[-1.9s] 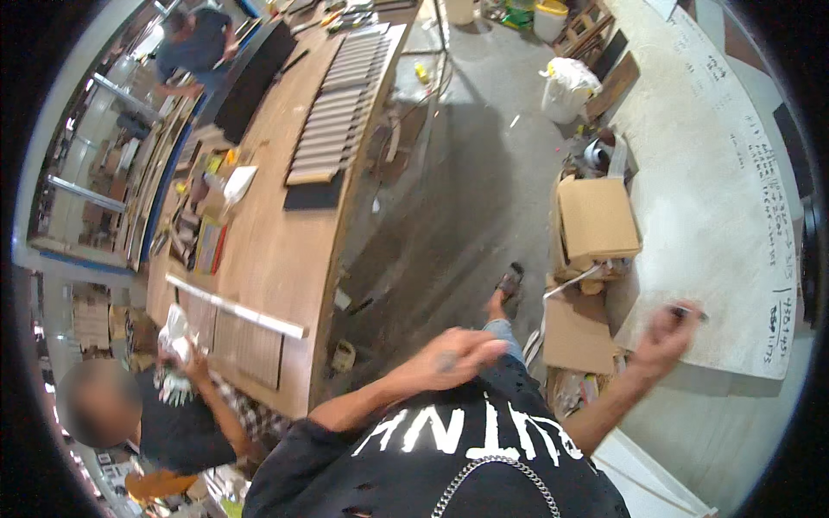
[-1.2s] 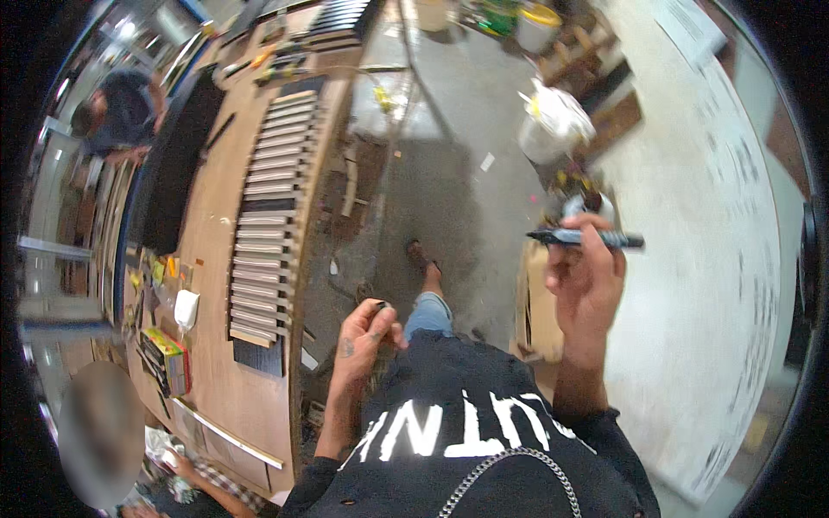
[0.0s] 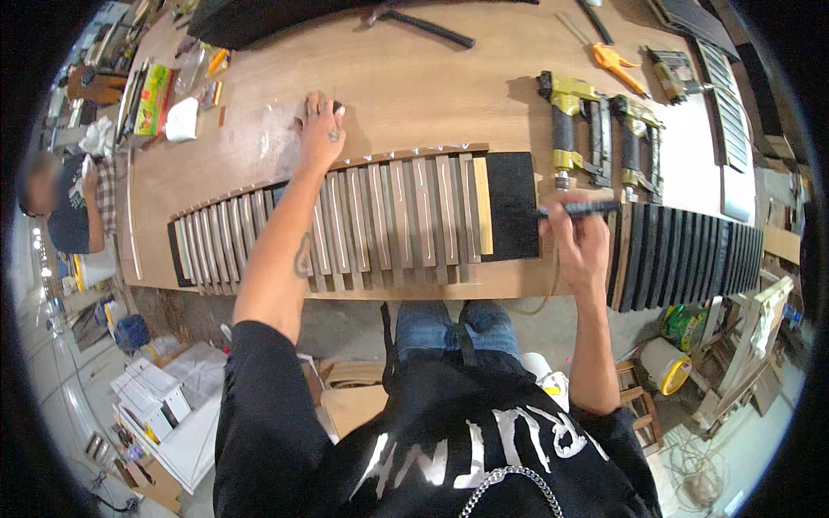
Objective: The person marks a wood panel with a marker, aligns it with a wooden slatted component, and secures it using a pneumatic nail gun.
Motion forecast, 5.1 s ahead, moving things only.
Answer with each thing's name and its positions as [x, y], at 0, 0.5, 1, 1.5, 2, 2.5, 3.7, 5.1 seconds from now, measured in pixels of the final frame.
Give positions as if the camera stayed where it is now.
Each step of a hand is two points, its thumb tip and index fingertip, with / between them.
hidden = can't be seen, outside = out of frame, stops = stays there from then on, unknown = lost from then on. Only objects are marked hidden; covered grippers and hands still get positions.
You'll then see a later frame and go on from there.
black marker: [578, 208] [494, 109] [483, 110] [484, 111] [482, 110] [474, 117] [470, 104] [430, 115]
left hand: [340, 112]/[329, 101] [333, 107]/[321, 95] [331, 107]/[317, 98] stops
right hand: [554, 208]/[550, 208] [469, 115]/[481, 124] [458, 120]/[478, 134] [460, 123]/[476, 134] [458, 125]/[476, 133] [445, 134]/[463, 137] [442, 119]/[453, 118] [405, 139]/[428, 138]

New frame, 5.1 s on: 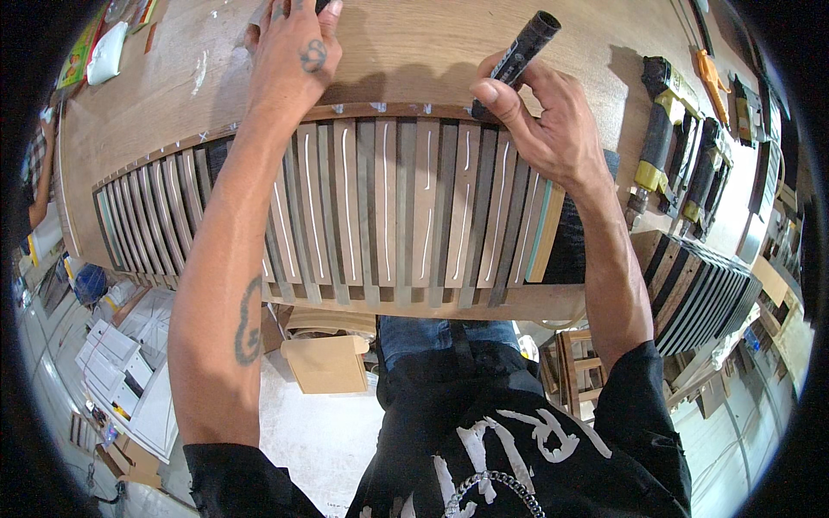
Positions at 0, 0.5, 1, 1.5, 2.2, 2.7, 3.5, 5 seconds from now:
black marker: [516, 62] [547, 51] [477, 54] [479, 55] [483, 56] [510, 39] [518, 39] [452, 47]
black marker cap: [323, 5] hidden hidden hidden hidden hidden [279, 38] [269, 41]
left hand: [318, 18]/outside [321, 16]/outside [331, 12]/outside [334, 8]/outside [335, 8]/outside [330, 19]/outside [281, 44]/[271, 31] [273, 48]/[263, 33]
right hand: [469, 92]/[491, 93] [503, 67]/[503, 65] [427, 86]/[444, 76] [427, 88]/[450, 83] [427, 91]/[452, 83] [462, 54]/[471, 54] [484, 30]/[498, 64] [390, 60]/[423, 74]

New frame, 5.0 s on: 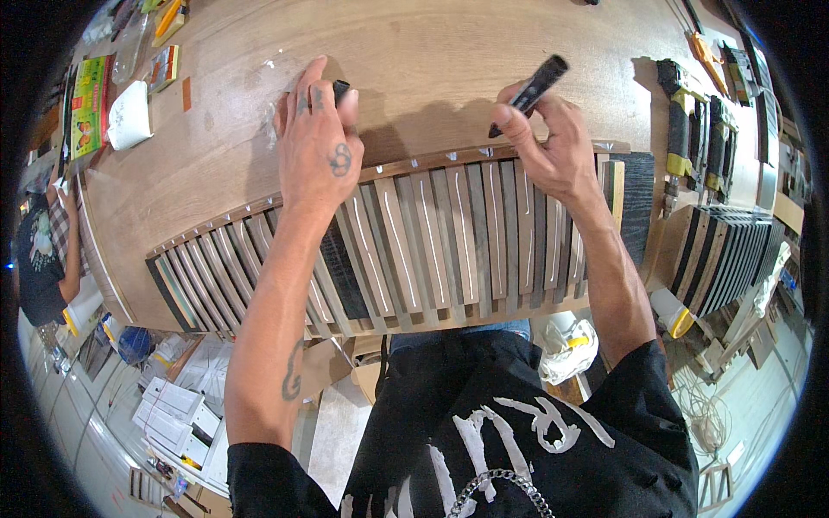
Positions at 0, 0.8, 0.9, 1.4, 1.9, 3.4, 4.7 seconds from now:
black marker: [530, 95] [482, 107] [482, 107] [497, 96] [457, 113] [418, 116] [381, 121]
black marker cap: [339, 91] [346, 89] [347, 87] [346, 87] [350, 85] [320, 90] [259, 108]
left hand: [348, 98]/[329, 82] [356, 95]/[329, 81] [357, 94]/[330, 80] [356, 95]/[331, 81] [353, 94]/[330, 77] [325, 98]/[305, 83] [264, 134]/[247, 102]
right hand: [491, 114]/[501, 116] [446, 138]/[470, 135] [446, 138]/[470, 135] [453, 125]/[473, 119] [413, 149]/[424, 132] [374, 154]/[400, 139] [335, 160]/[374, 150]

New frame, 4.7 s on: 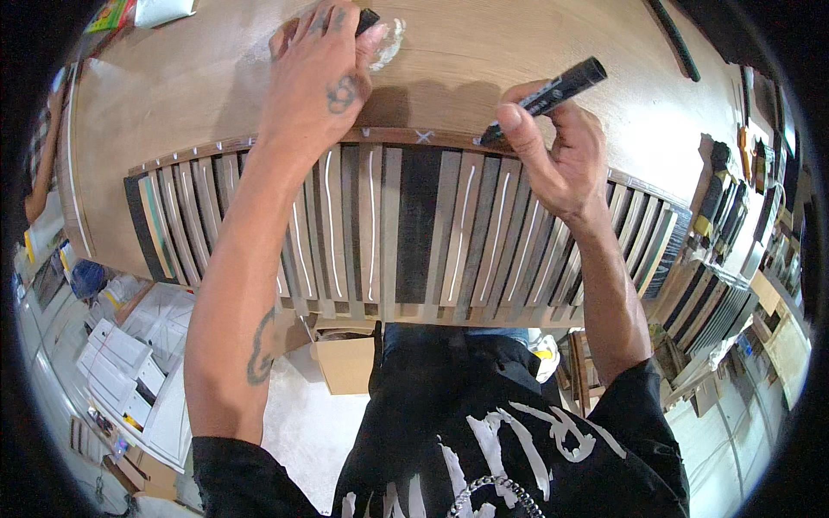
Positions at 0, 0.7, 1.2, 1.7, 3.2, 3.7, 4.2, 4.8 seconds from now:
black marker: [544, 100] [541, 101] [575, 90] [497, 87] [425, 75] [443, 67] [461, 62] [400, 88]
black marker cap: [367, 19] [370, 17] [370, 16] [327, 21] [343, 9] [346, 8] [326, 22] [243, 55]
left hand: [357, 52]/[353, 6] [356, 40]/outside [353, 43]/outside [328, 30]/outside [341, 22]/[317, 9] [342, 21]/[319, 6] [319, 40]/outside [245, 65]/[235, 32]
right hand: [496, 116]/[500, 122] [491, 122]/[503, 117] [538, 96]/[533, 87] [438, 107]/[465, 106] [366, 110]/[397, 101] [384, 92]/[411, 91] [407, 61]/[423, 69] [337, 111]/[381, 117]

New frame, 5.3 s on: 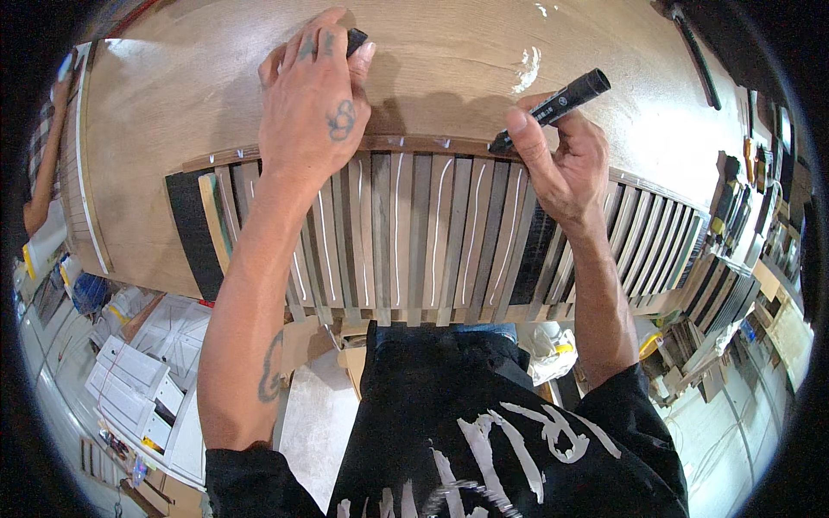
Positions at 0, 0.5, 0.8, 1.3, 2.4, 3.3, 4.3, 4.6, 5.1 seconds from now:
black marker: [551, 109] [549, 110] [569, 105] [515, 99] [541, 96] [482, 82] [472, 95] [491, 90] [427, 90]
black marker cap: [355, 40] [357, 39] [355, 39] [365, 37] [368, 37] [256, 52] [260, 50] stops
left hand: [345, 69]/[350, 10] [336, 83]/[352, 14] [335, 84]/[355, 16] [351, 84]/[360, 23] [366, 55]/[350, 15] [267, 58]/[249, 29] stops
right hand: [506, 121]/[511, 121] [502, 127]/[511, 126] [530, 111]/[527, 104] [459, 120]/[480, 113] [489, 98]/[498, 94] [433, 96]/[449, 98] [415, 116]/[440, 116] [435, 97]/[451, 96] [367, 115]/[398, 111]

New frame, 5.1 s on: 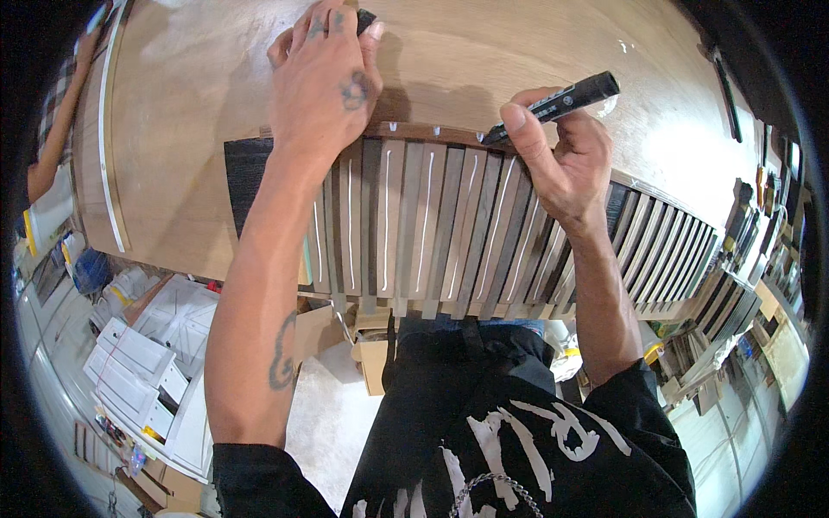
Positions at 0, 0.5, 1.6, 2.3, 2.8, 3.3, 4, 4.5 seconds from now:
black marker: [551, 106] [545, 107] [521, 95] [507, 101] [529, 91] [505, 87] [473, 93] [471, 92]
black marker cap: [365, 21] [367, 20] [370, 23] [376, 19] [367, 24] [276, 38] stops
left hand: [372, 32]/outside [369, 35]/[346, 1] [381, 30]/[357, 3] [374, 35]/[346, 2] [373, 37]/[349, 15] [287, 44]/[271, 24] [294, 44]/[275, 9] [296, 44]/[277, 6]
right hand: [505, 117]/[507, 116] [499, 122]/[505, 117] [471, 97]/[481, 101] [455, 118]/[468, 117] [485, 88]/[491, 93] [455, 91]/[464, 96] [411, 108]/[439, 110] [410, 109]/[437, 106]

